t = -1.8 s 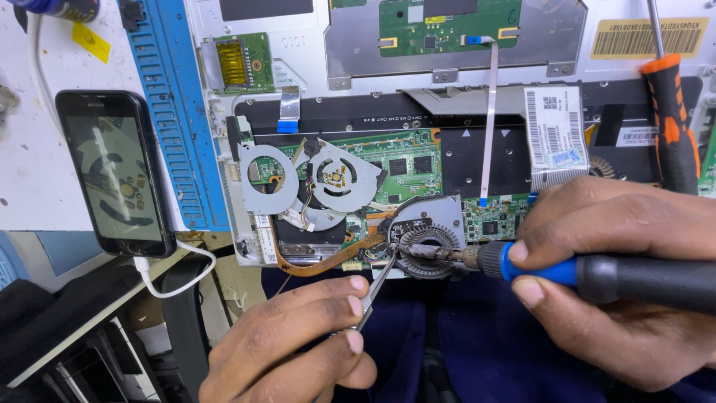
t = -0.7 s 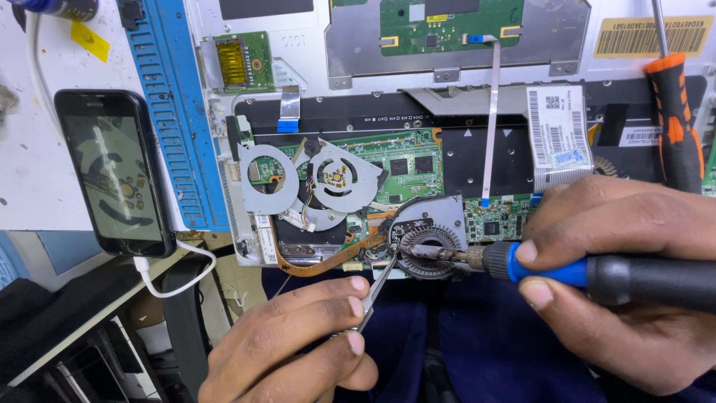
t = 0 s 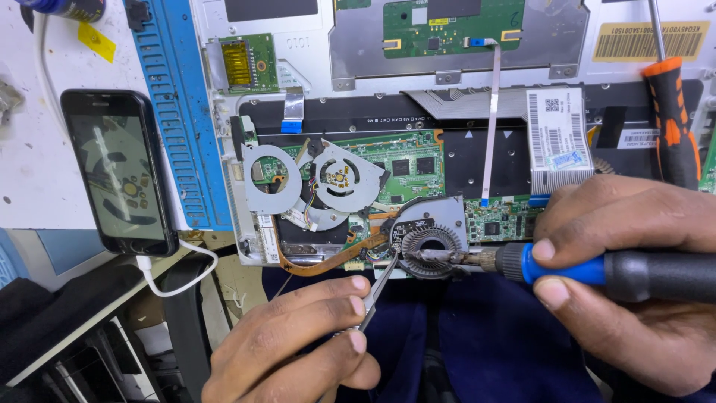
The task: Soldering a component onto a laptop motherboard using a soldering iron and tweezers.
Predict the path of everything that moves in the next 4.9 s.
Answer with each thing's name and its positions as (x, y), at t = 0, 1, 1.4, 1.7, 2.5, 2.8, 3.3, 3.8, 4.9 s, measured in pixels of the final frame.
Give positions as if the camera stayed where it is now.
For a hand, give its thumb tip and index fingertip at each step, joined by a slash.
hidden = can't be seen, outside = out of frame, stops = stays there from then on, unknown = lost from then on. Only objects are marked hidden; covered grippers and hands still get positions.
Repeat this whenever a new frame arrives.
blue and black soldering iron: (597, 271) (622, 259) stops
metal tweezers: (358, 322) (334, 352) (350, 346) (351, 343) (354, 334) stops
left hand: (380, 335)/(364, 331) (358, 369)/(336, 360) (370, 346)/(358, 355) (376, 353)/(356, 346) (383, 344)/(359, 339) (381, 346)/(358, 339) (378, 341)/(362, 342) (381, 340)/(363, 344) (379, 340)/(366, 350)
right hand: (545, 278)/(544, 252) (570, 271)/(567, 241) (573, 278)/(567, 241) stops

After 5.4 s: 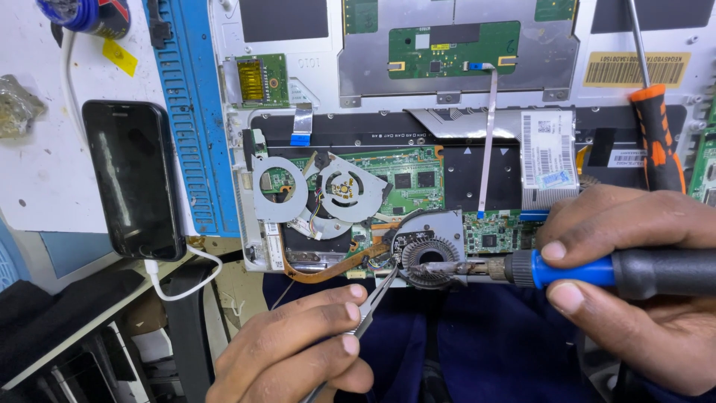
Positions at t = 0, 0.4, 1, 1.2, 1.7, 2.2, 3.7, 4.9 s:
metal tweezers: (351, 334) (355, 331) (352, 331) (358, 332) (362, 334) (355, 334) (367, 336) (335, 331)
left hand: (374, 345)/(360, 334) (376, 347)/(360, 337) (374, 344)/(360, 332) (371, 331)/(361, 334) (387, 347)/(364, 338) (375, 344)/(360, 337) (387, 338)/(373, 348) (353, 342)/(343, 328)
right hand: (559, 288)/(555, 254) (561, 286)/(555, 252) (560, 286)/(555, 252) (561, 287)/(556, 251) (560, 286)/(554, 252) (560, 277)/(562, 246) (550, 270)/(552, 243) (548, 266)/(549, 240)

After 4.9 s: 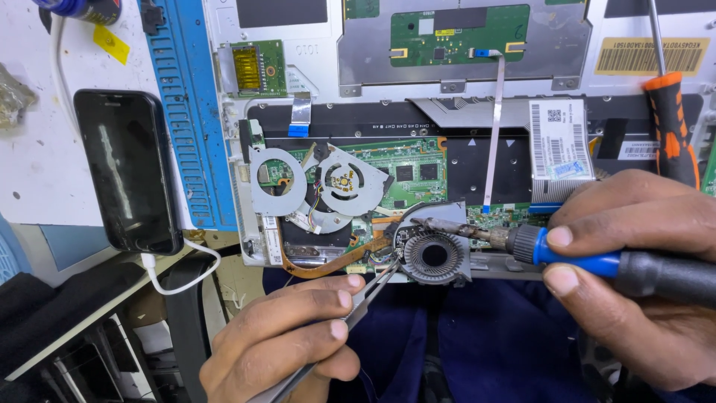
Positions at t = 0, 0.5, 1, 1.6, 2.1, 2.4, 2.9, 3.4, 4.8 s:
blue and black soldering iron: (611, 264) (610, 263) (611, 262) (635, 259) (489, 277) (479, 282) (501, 291) (516, 316) (503, 306)
metal tweezers: (336, 331) (333, 331) (334, 339) (333, 383) outside outside (293, 363) (309, 331) (284, 334)
cooling fan with black rotor and metal plate: (433, 244) (433, 244) (433, 244) (433, 244) (399, 263) (393, 272) (412, 292) (414, 312) (410, 301)
left hand: (354, 342)/(344, 328) (342, 349)/(341, 327) (346, 356)/(334, 334) (325, 390)/(329, 374) outside/(317, 386) (349, 384)/(343, 357) (364, 342)/(333, 299) (383, 326)/(374, 298) (349, 324)/(349, 297)
right hand: (556, 264)/(557, 237) (555, 265)/(556, 238) (555, 263)/(557, 238) (607, 277)/(586, 222) (442, 333)/(445, 275) (429, 314)/(424, 306) (418, 358)/(447, 333) (421, 372)/(465, 363) (419, 357)/(459, 340)

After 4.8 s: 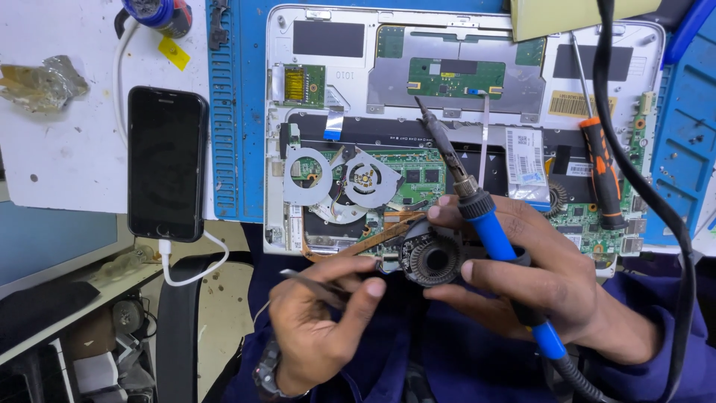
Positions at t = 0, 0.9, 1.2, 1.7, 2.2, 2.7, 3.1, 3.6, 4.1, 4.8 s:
blue and black soldering iron: (500, 250) (478, 228) (479, 228) (479, 225) (479, 225) (478, 224) stops
metal tweezers: (321, 291) (347, 316) (343, 312) (349, 308) (352, 308) (352, 304) (321, 287) (312, 275) (315, 277) (317, 282)
cooling fan with black rotor and metal plate: (431, 254) (430, 234) stops
left hand: (377, 281)/(374, 263) (357, 328)/(340, 315) (353, 317)/(336, 310) (362, 311)/(343, 304) (361, 315)/(352, 307) (354, 318)/(357, 314) (333, 296)/(316, 292) (322, 277)/(305, 273) (324, 279)/(306, 274) (325, 285)/(305, 280)
right hand: (435, 301)/(472, 271) (434, 273)/(449, 245) (435, 272)/(451, 244) (434, 273)/(449, 242) (434, 271)/(450, 242) (435, 269)/(451, 243) (434, 268)/(448, 239) stops

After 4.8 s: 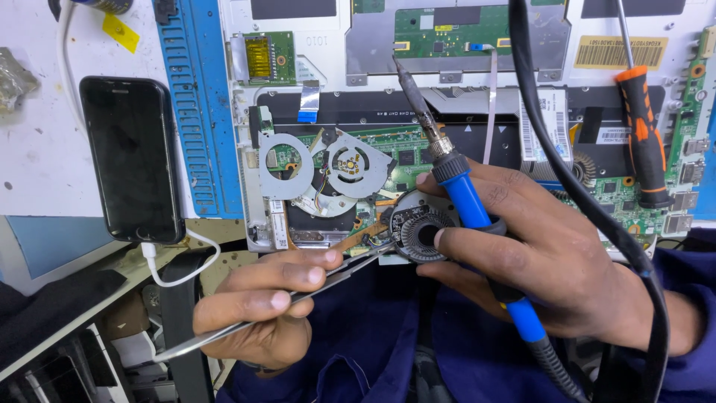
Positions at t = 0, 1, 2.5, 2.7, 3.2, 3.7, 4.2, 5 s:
metal tweezers: (291, 300) (297, 319) (329, 327) (328, 325) (308, 317) (320, 328) (338, 323) (356, 319)
left hand: (301, 301)/(276, 299) (308, 320)/(290, 322) (340, 328)/(327, 333) (328, 332)/(329, 331) (312, 331)/(304, 331) (319, 338)/(316, 335) (326, 341)/(336, 334) (347, 337)/(361, 336)

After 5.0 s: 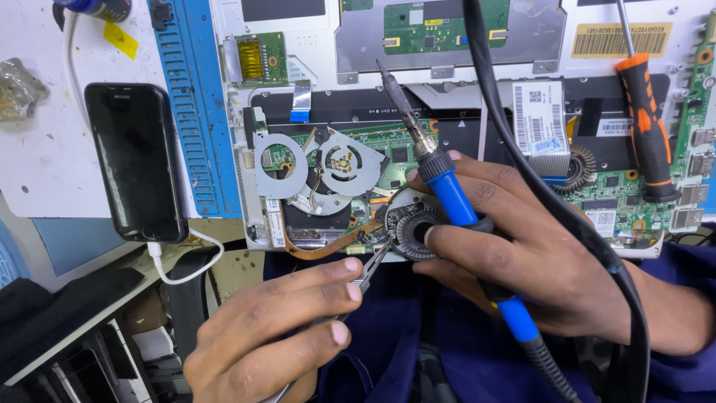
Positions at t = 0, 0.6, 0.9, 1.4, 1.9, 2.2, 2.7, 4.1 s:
metal tweezers: (338, 319) (339, 321) (315, 313) (309, 317) (317, 315) (320, 315) (321, 314) (329, 312)
left hand: (327, 337)/(343, 336) (321, 340)/(336, 342) (305, 336)/(314, 331) (304, 327)/(306, 327) (312, 329)/(319, 320) (318, 323)/(322, 319) (318, 326)/(324, 321) (321, 325)/(333, 332)

